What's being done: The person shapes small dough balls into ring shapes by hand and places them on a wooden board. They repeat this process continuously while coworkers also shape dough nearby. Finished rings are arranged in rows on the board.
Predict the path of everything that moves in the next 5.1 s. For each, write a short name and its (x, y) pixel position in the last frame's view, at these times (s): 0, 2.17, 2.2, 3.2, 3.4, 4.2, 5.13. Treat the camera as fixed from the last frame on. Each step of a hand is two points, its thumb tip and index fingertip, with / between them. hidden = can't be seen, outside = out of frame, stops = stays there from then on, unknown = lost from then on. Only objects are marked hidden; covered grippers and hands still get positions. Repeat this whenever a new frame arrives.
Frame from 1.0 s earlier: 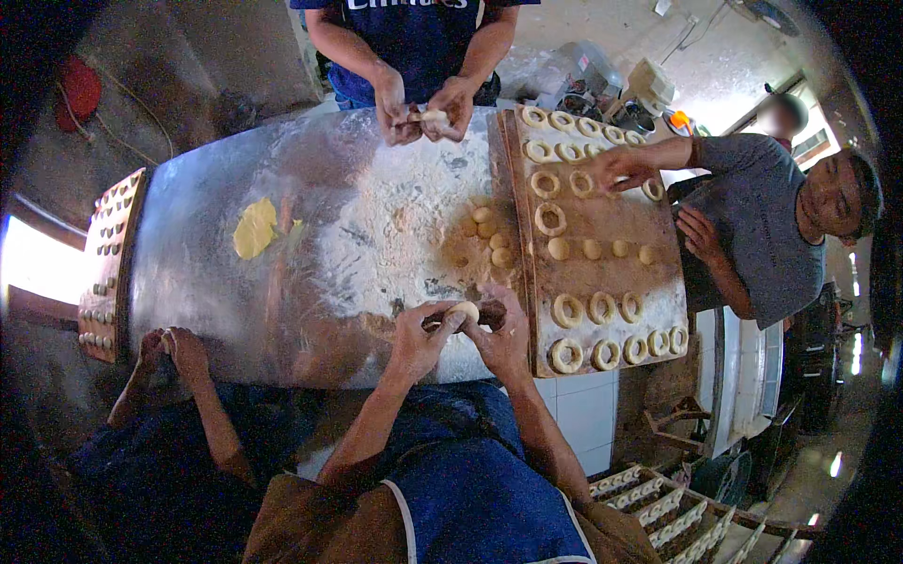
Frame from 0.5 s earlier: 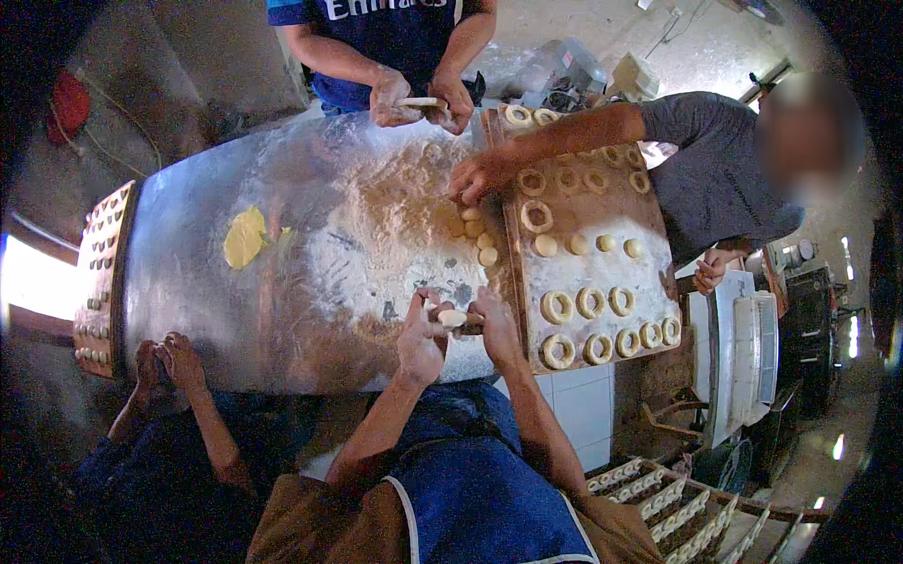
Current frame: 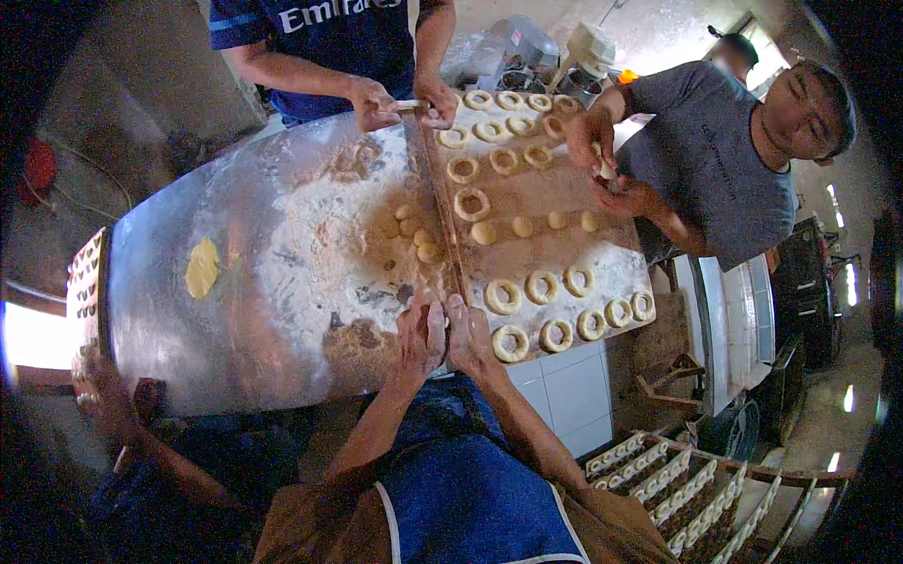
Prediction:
dough piece: (446, 321) (605, 272) stops
dough piece: hidden (404, 248) (403, 254) (392, 334) (404, 333) (482, 321) (605, 312)
left hand: (419, 297)/(430, 305) (425, 262)/(413, 253) (426, 268)/(414, 258) (377, 329)/(379, 314) (398, 342)/(384, 316) (464, 294)/(473, 295) (597, 283)/(593, 295)
right hand: (446, 314)/(447, 314) (578, 312)/(585, 285) (567, 316)/(572, 288) (390, 343)/(388, 302) (415, 302)/(407, 302) (498, 299)/(484, 311) (618, 297)/(593, 302)

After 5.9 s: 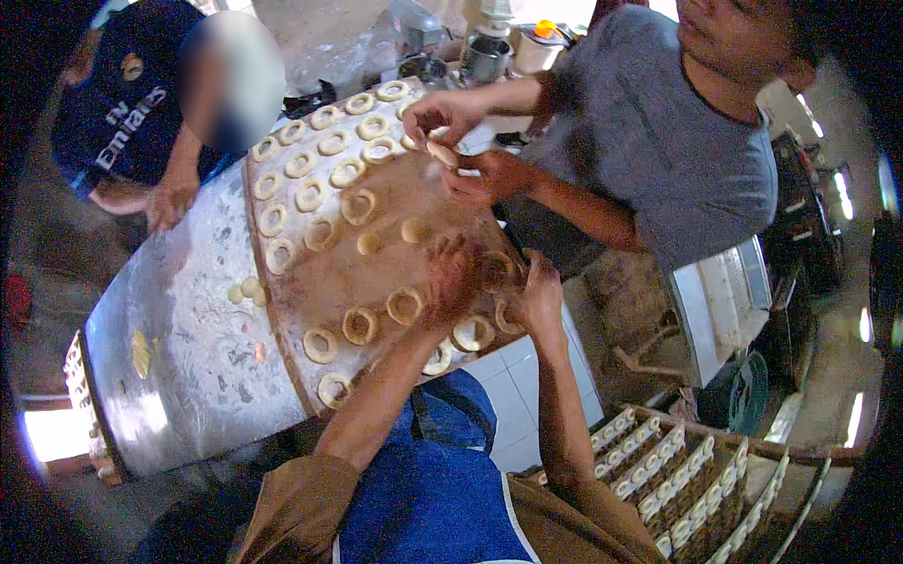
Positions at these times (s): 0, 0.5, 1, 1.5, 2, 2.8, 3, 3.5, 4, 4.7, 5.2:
dough piece: (479, 298) (494, 273) stops
dough piece: (415, 230) (411, 232) (246, 361) (222, 380) (229, 378) (288, 354) (306, 341) (310, 331) (297, 298) stops
dough piece: (370, 243) (355, 258) (227, 378) (223, 382) (223, 382) (223, 382) (223, 382) (223, 382) (223, 382) (237, 384) (218, 393)
left hand: (483, 263)/(471, 246) (368, 269)/(348, 252) (236, 380)/(223, 377) (230, 380)/(231, 372) (237, 387)/(229, 374) (277, 333)/(291, 333) (289, 317)/(304, 310) (295, 312)/(306, 314) (287, 286)/(278, 289) (243, 382)/(232, 374) (218, 395)/(224, 388)
right hand: (506, 279)/(527, 249) (412, 233)/(421, 217) (257, 354)/(257, 342) (241, 379)/(240, 349) (254, 344)/(258, 358) (278, 332)/(303, 352) (301, 333)/(307, 343) (308, 316)/(329, 333) (323, 298)/(328, 250) (258, 389)/(251, 362) (231, 399)/(230, 382)

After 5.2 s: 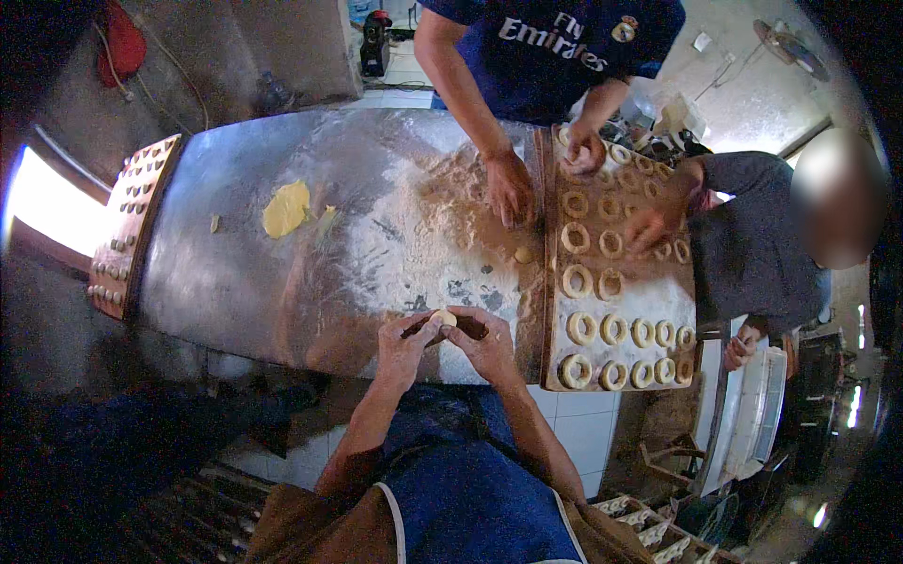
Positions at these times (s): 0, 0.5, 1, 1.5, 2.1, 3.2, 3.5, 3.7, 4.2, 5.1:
dough piece: (446, 319) (459, 326) (490, 314) (553, 328) (631, 317) (640, 306) (612, 277) stops
left hand: (438, 319)/(440, 315) (452, 331)/(452, 311) (466, 294)/(473, 305) (527, 303)/(530, 299) (613, 287)/(612, 289) (597, 285)/(596, 280) (614, 273)/(609, 255) (618, 278)/(613, 262) (533, 306)/(521, 297) (502, 301)/(505, 298)
right hand: (446, 330)/(449, 312) (461, 331)/(458, 300) (500, 293)/(488, 320) (551, 311)/(545, 336) (627, 318)/(613, 319) (632, 308)/(624, 303) (643, 337)/(664, 311) (635, 371)/(644, 348) (686, 386)/(684, 384) (711, 334)/(681, 328)

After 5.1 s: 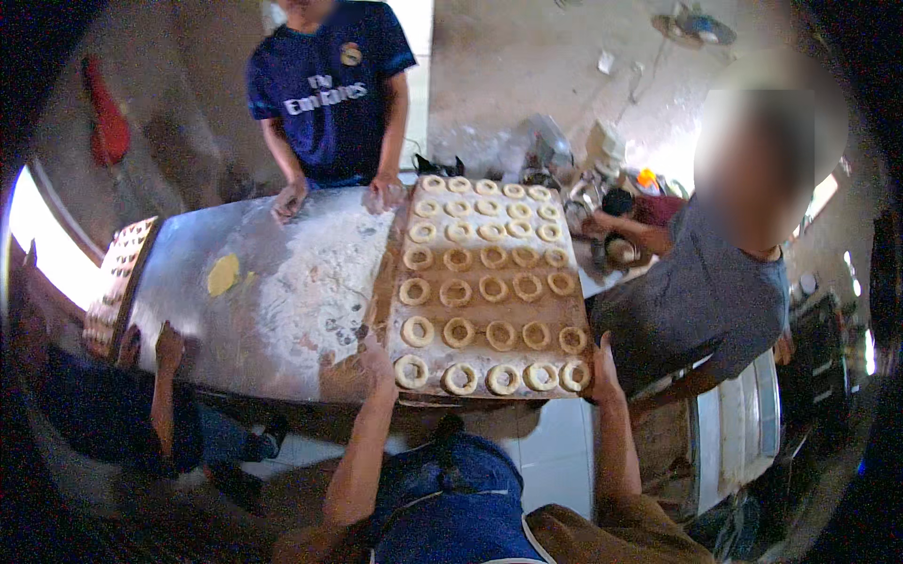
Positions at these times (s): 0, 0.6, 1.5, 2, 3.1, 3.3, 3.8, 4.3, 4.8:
wooden board of dough rings: (490, 285) (444, 311) (398, 516) (383, 544) (360, 550) (368, 562) outside hidden hidden
left hand: (367, 328)/(379, 329) (395, 437)/(393, 435) (517, 558)/(508, 558) (460, 537)/(458, 540) (420, 533)/(418, 538) (428, 529)/(424, 534) outside (342, 553)/(346, 551) (400, 393)/(393, 385)
right hand: (609, 330)/(577, 335) (511, 365)/(501, 363) (455, 422)/(442, 421) (351, 468)/(341, 467) (292, 520)/(288, 518) (294, 534)/(291, 533) outside (340, 518)/(336, 513) (464, 376)/(470, 369)

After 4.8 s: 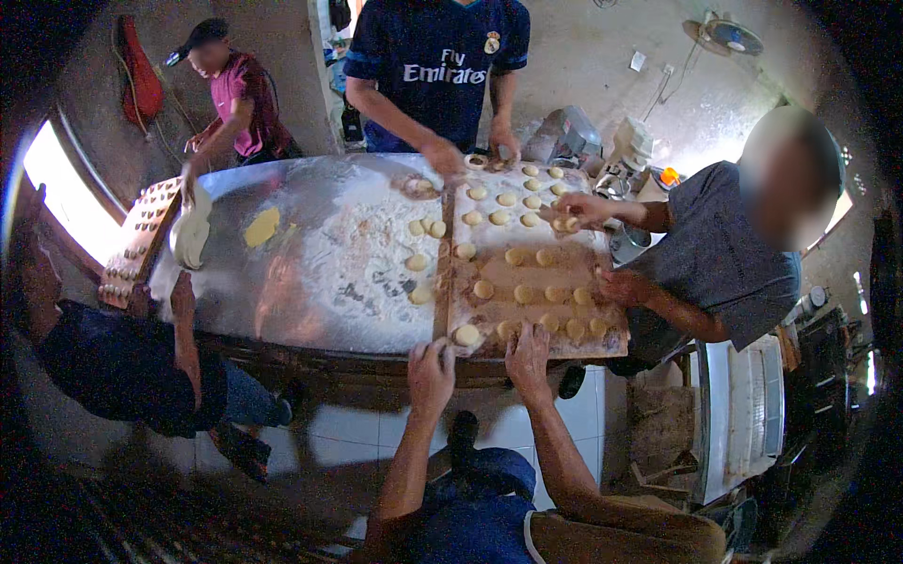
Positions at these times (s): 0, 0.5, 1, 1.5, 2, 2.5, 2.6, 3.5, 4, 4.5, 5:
dough piece: (508, 331) (437, 329) (384, 302) (380, 309) (381, 313) (421, 332) (423, 330) (466, 353) (465, 338) stops
dough piece: (467, 334) (379, 330) (370, 323) (360, 316) (350, 309) stops
dough piece: (484, 289) (484, 289) (484, 289) (484, 289) (484, 289) (484, 289) (484, 289) (484, 289) (484, 289) (482, 294) (365, 298)
dough piece: (523, 293) (523, 293) (523, 293) (523, 293) (523, 293) (523, 293) (523, 293) (523, 293) (521, 293) (521, 306) (401, 319)
left hand: (451, 350)/(443, 342) (384, 331)/(375, 320) (372, 308)/(367, 304) (374, 308)/(372, 297) (376, 308)/(375, 300) (402, 299)/(412, 309) (407, 300)/(417, 310) (438, 337)/(447, 341) (455, 331)/(449, 328) (483, 301)/(478, 287) (380, 311)/(374, 305)
right hand: (512, 336)/(519, 329) (434, 333)/(437, 321) (394, 308)/(401, 298) (376, 320)/(385, 296) (409, 290)/(396, 320) (433, 315)/(419, 330) (433, 317)/(421, 333) (478, 341)/(472, 353) (517, 306)/(525, 280) (509, 315)/(510, 303) (401, 318)/(409, 308)

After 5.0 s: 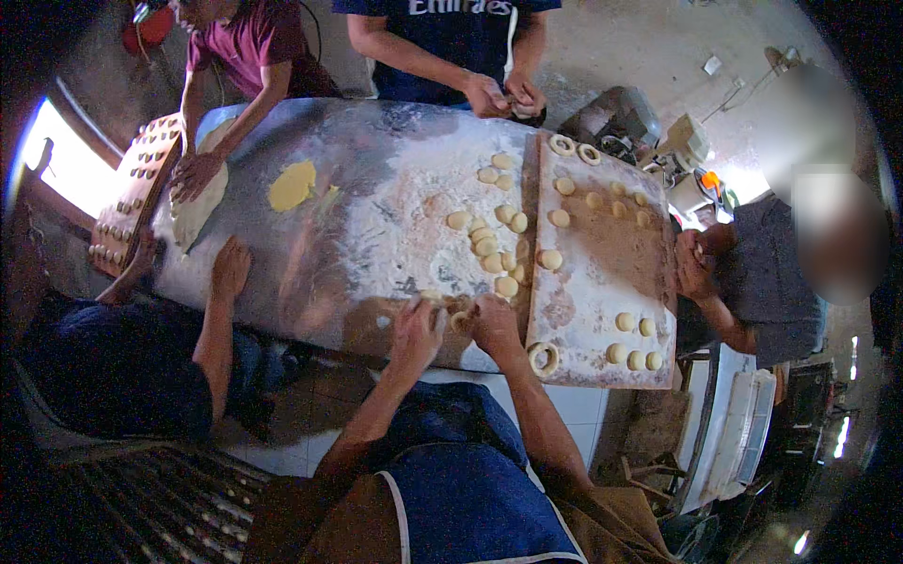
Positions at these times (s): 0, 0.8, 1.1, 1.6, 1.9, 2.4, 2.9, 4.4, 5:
dough piece: (463, 320) (474, 327) (497, 333) (521, 330) (534, 347) (545, 358) (535, 363) (549, 314) (549, 314)
dough piece: (506, 286) (506, 286) (506, 286) (506, 286) (506, 286) (506, 286) (506, 286) (467, 287) (429, 283)
left hand: (443, 312)/(435, 302) (466, 335)/(464, 311) (477, 305)/(481, 305) (506, 300)/(511, 313) (518, 310)/(528, 318) (520, 331)/(527, 324) (528, 341)/(528, 343) (402, 323)/(398, 320) (425, 292)/(422, 285)
right hand: (463, 318)/(472, 307) (495, 313)/(494, 306) (510, 299)/(492, 315) (540, 315)/(522, 324) (547, 329)/(527, 343) (582, 350)/(542, 358) (554, 358)/(548, 370) (469, 293)/(478, 278) (445, 293)/(450, 282)

